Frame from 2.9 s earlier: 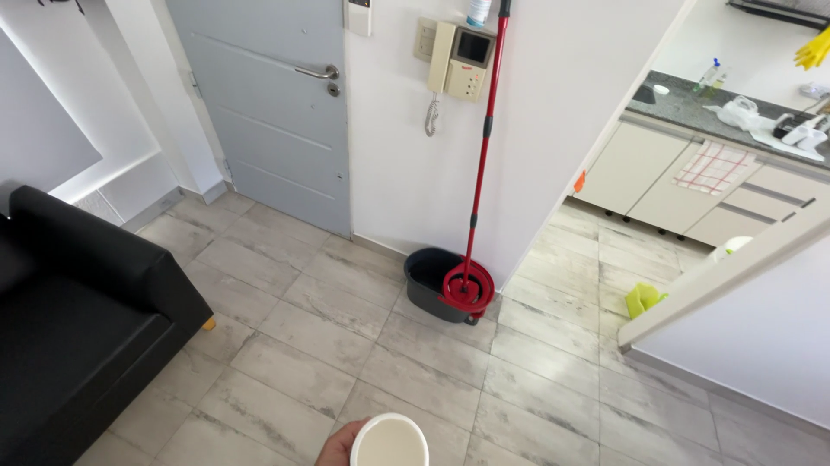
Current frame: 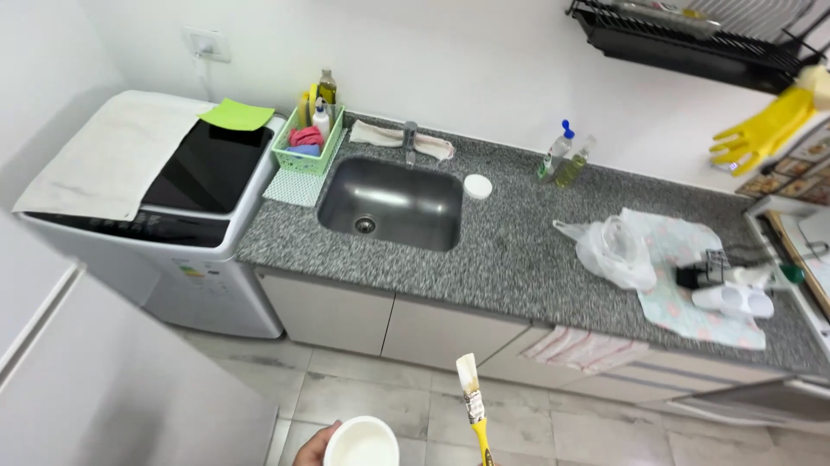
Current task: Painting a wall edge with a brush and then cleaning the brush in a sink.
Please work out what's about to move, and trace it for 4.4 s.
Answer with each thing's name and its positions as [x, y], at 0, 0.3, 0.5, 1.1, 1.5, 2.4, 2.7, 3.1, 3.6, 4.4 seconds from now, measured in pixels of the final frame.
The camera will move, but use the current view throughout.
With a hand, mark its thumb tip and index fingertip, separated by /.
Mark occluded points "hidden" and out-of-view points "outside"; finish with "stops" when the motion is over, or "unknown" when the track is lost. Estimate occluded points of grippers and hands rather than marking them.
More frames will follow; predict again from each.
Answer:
yellow-handled paintbrush: hidden hidden [509, 302] [526, 239] [530, 225] [537, 232] [540, 233] [545, 233] [508, 231] [413, 247]
white plastic paint jar: hidden [430, 348] [465, 320] [506, 266] [509, 240] stops
small crumpled white wipe: hidden [397, 367] [436, 338] [473, 268] [479, 248] [483, 269] [482, 281] [490, 286] [521, 265] [426, 274]

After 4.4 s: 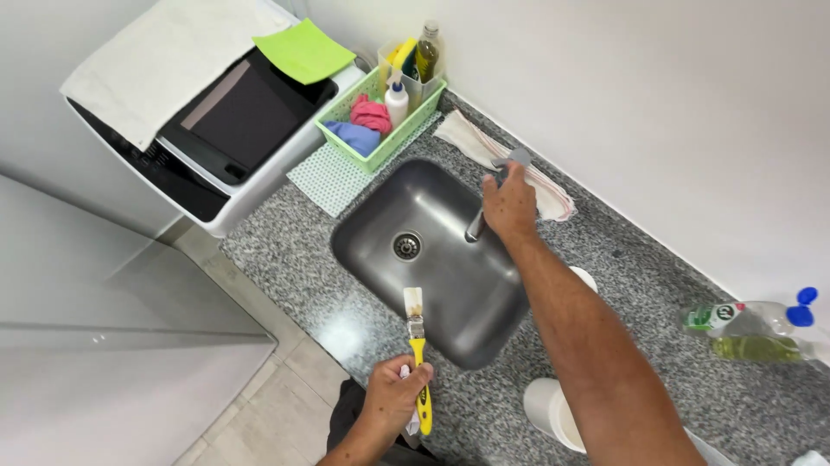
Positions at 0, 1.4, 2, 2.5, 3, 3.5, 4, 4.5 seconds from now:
yellow-handled paintbrush: [419, 356] [436, 286] [439, 282] [440, 285] [438, 288] [438, 287] [435, 290] [428, 289]
small crumpled white wipe: [410, 412] [409, 317] [415, 313] [415, 317] [414, 319] [416, 319] [408, 325] [403, 326]
left hand: [431, 364]/[418, 387] [442, 298]/[438, 306] [443, 293]/[441, 300] [443, 298]/[438, 303] [441, 301]/[437, 305] [441, 300]/[437, 305] [436, 302]/[431, 307] [430, 301]/[426, 305]
right hand: [490, 176]/[504, 171] [465, 263]/[450, 270] [453, 260]/[450, 272] [454, 260]/[453, 269] [450, 264]/[454, 269] [446, 270]/[451, 271] [513, 228]/[506, 231] [545, 136]/[525, 149]

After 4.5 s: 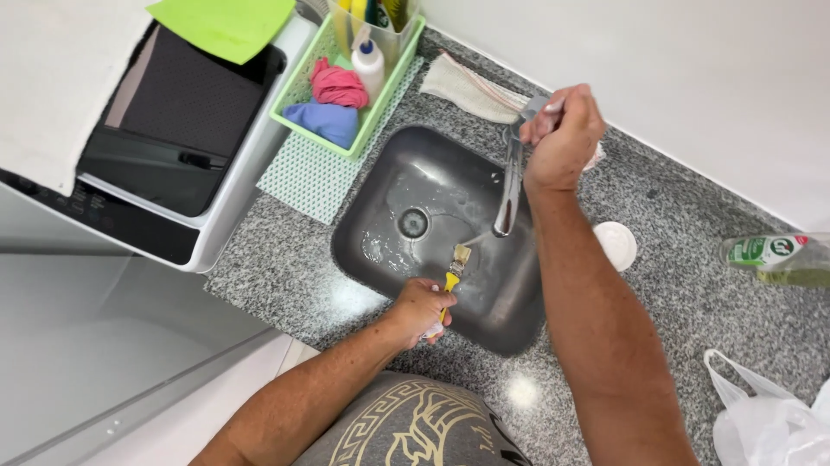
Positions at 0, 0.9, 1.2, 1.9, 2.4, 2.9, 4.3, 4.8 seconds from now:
yellow-handled paintbrush: [451, 282] [465, 271] [463, 268] [459, 273] [458, 272] [463, 270] stops
small crumpled white wipe: [433, 329] [451, 323] [450, 318] [442, 326] [441, 323] [446, 321] [446, 310] [445, 310]
left hand: [457, 297]/[452, 299] [469, 290]/[466, 287] [466, 285]/[463, 286] [463, 287]/[460, 290] [462, 288]/[459, 291] [467, 286]/[462, 289] [468, 280]/[465, 281] [467, 282]/[465, 282]
right hand: [576, 91]/[549, 113] [574, 79]/[553, 97] [554, 185]/[542, 200] [559, 106]/[503, 141] [565, 109]/[510, 135] [568, 112]/[518, 138] [467, 229]/[470, 232] [465, 225]/[470, 228]

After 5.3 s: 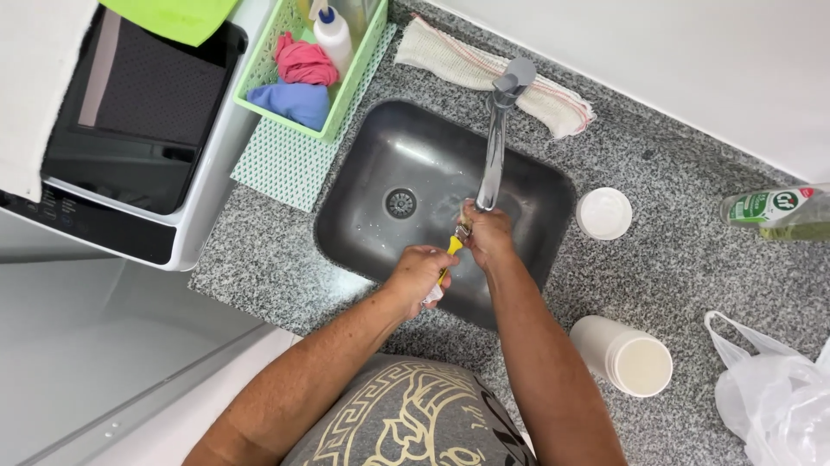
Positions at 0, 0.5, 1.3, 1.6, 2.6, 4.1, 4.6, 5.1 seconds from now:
yellow-handled paintbrush: [454, 246] [448, 243] [447, 245] [449, 240] [449, 242] [443, 259] [447, 241] [451, 242]
small crumpled white wipe: [432, 294] [429, 297] [433, 301] [431, 298] [438, 264] [429, 274] [432, 259] [439, 262]
left hand: [455, 258]/[456, 262] [442, 257]/[449, 258] [453, 268]/[452, 258] [454, 268]/[451, 255] [440, 270]/[438, 261] [430, 282]/[432, 275] [438, 265]/[436, 255] [443, 266]/[441, 254]

